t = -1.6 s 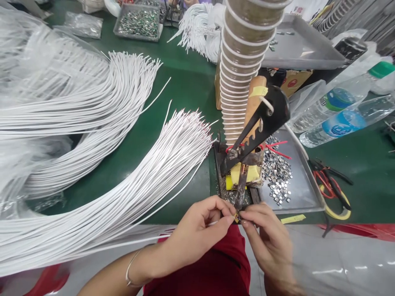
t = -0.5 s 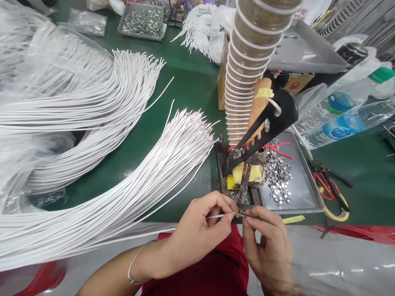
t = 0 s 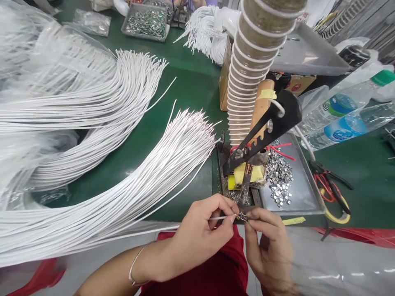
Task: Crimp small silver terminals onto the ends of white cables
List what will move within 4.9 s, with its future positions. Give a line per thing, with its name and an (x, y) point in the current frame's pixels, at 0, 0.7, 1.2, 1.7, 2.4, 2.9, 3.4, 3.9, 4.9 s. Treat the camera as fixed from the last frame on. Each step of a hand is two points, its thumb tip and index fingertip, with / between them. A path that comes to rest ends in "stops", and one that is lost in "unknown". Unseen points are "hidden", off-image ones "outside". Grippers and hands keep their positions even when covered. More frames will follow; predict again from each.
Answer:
white cable: (216, 218) (150, 241) hidden hidden hidden hidden hidden hidden hidden
white cable: (176, 196) (176, 196) (176, 196) (203, 172) (203, 172) (211, 229) (225, 238) (228, 232) (217, 221)
left hand: (232, 214)/(232, 221) (225, 240)/(229, 247) (195, 184)/(197, 178) (193, 178)/(193, 181) (192, 177)/(195, 180) (199, 225)/(217, 225) (231, 234)/(238, 244) (231, 231)/(234, 237) (233, 217)/(229, 225)
right hand: (249, 225)/(249, 224) (236, 201)/(242, 207) (241, 197)/(243, 204) (237, 200)/(236, 204) (236, 200)/(236, 201) (269, 192)/(267, 193) (254, 240)/(251, 239) (268, 208)/(262, 204) (265, 212)/(262, 209)

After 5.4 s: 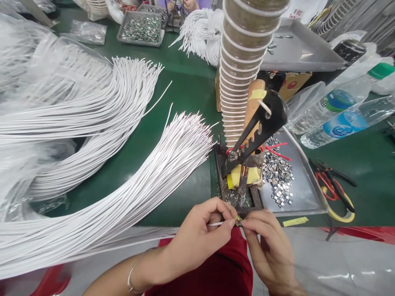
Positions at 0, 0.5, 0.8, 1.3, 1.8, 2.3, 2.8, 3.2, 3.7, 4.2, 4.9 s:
white cable: (215, 224) (215, 218) (213, 216) (214, 220) (216, 229) hidden hidden hidden hidden hidden hidden
small bunch of white cables: hidden hidden hidden hidden hidden (173, 203) (218, 239) (219, 240) (217, 233) (212, 223) (212, 216)
small silver terminal: (241, 221) (243, 215) (244, 214) (241, 217) (246, 229) hidden hidden hidden hidden hidden hidden
small silver terminal: hidden hidden hidden hidden hidden hidden hidden hidden (271, 192) (251, 214) (243, 214)
left hand: (236, 221)/(229, 226) (236, 213)/(228, 217) (235, 211)/(226, 214) (233, 217)/(229, 220) (232, 224)/(233, 228) (194, 186)/(201, 172) (228, 238)/(233, 251) (233, 241)/(234, 254) (229, 232)/(235, 240) (229, 221)/(230, 230) (231, 214)/(228, 222)
right hand: (247, 227)/(242, 225) (251, 226)/(249, 224) (249, 224)/(247, 223) (247, 225)/(247, 225) (280, 207)/(282, 208) (278, 200)/(278, 200) (266, 231)/(263, 225) (245, 240)/(242, 243) (272, 196)/(270, 192) (256, 217)/(254, 214) (251, 224)/(251, 225)

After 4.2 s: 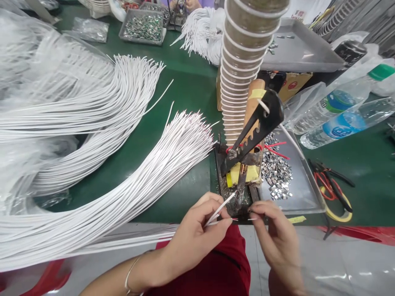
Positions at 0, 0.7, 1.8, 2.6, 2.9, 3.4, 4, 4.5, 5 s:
small bunch of white cables: (211, 220) (211, 213) (219, 229) (215, 219) (216, 217) (220, 231) (225, 233) (215, 232) (215, 221)
small silver terminal: (249, 211) (242, 212) (245, 230) (242, 215) (242, 212) hidden hidden hidden hidden
small silver terminal: hidden hidden hidden hidden hidden hidden hidden (273, 188) (239, 218)
left hand: (228, 218)/(229, 226) (230, 211)/(226, 219) (234, 225)/(235, 233) (228, 216)/(227, 224) (229, 214)/(229, 221) (232, 231)/(233, 236) (229, 231)/(237, 245) (228, 229)/(229, 236) (232, 220)/(230, 226)
right hand: (255, 215)/(252, 211) (249, 222)/(249, 223) (257, 225)/(256, 220) (248, 221)/(247, 223) (246, 219)/(245, 220) (237, 234)/(233, 231) (245, 231)/(236, 230) (273, 190)/(273, 188) (244, 223)/(240, 221)

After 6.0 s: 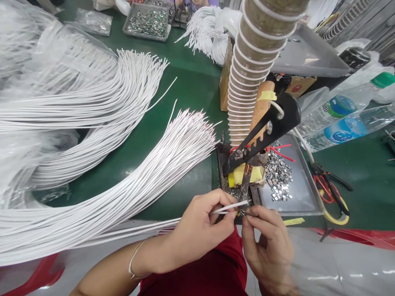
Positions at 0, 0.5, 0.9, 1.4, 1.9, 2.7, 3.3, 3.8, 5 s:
small bunch of white cables: (219, 210) (220, 212) (221, 216) (227, 229) (222, 226) (219, 211) (219, 209) (218, 204) hidden
small silver terminal: (243, 212) (243, 213) (248, 219) (245, 237) hidden hidden hidden hidden hidden
small silver terminal: hidden hidden hidden hidden (267, 185) (243, 215) (245, 213) (244, 211) hidden
left hand: (234, 213)/(233, 218) (233, 213)/(232, 220) (233, 217)/(231, 225) (236, 231)/(242, 242) (232, 225)/(243, 227) (234, 217)/(233, 222) (235, 216)/(231, 217) (235, 210)/(230, 212) (189, 175)/(187, 163)
right hand: (245, 221)/(246, 220) (246, 220)/(246, 220) (251, 224)/(251, 224) (251, 229)/(249, 234) (272, 191)/(267, 187) (248, 222)/(244, 216) (251, 224)/(249, 221) (247, 220)/(246, 220) (269, 195)/(267, 196)

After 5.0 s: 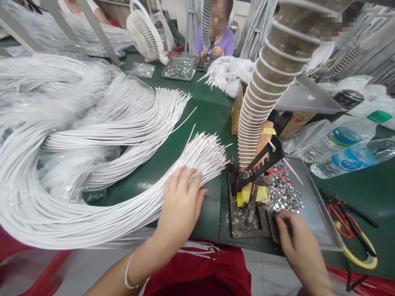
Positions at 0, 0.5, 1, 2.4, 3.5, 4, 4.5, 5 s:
pair of white cables: hidden (185, 201) hidden (232, 242) (227, 230) (226, 224) (227, 230) (234, 248)
small silver terminal: hidden hidden hidden (275, 205) (254, 236) (252, 230) (251, 235) (259, 253)
left hand: (203, 189)/(202, 178) (204, 194)/(204, 186) unknown
right hand: (279, 217)/(277, 219) (279, 219)/(278, 220) (297, 240)/(299, 236) (279, 209)/(278, 205) (261, 246)/(256, 239) (256, 240)/(254, 238) (256, 244)/(255, 243) (252, 251)/(250, 251)

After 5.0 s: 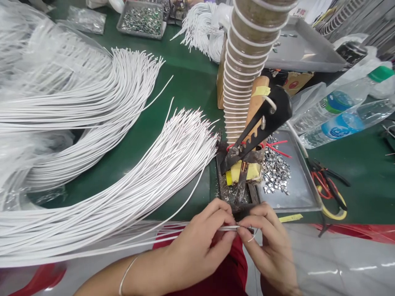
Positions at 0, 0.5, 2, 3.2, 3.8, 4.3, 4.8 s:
pair of white cables: (223, 229) (224, 227) (212, 213) (214, 217) (213, 221) hidden hidden
white cable: hidden hidden hidden hidden hidden (190, 177) (204, 207)
left hand: (231, 233)/(237, 238) (232, 224)/(239, 237) (231, 208)/(227, 213) (226, 214)/(229, 221) (227, 216)/(227, 222) (207, 184)/(207, 173) (201, 207)/(209, 213)
right hand: (242, 228)/(240, 229) (259, 212)/(253, 209) (246, 217)/(245, 218) (248, 220)/(246, 220) (255, 223)/(256, 217) (264, 222)/(266, 217) (264, 222)/(268, 214)

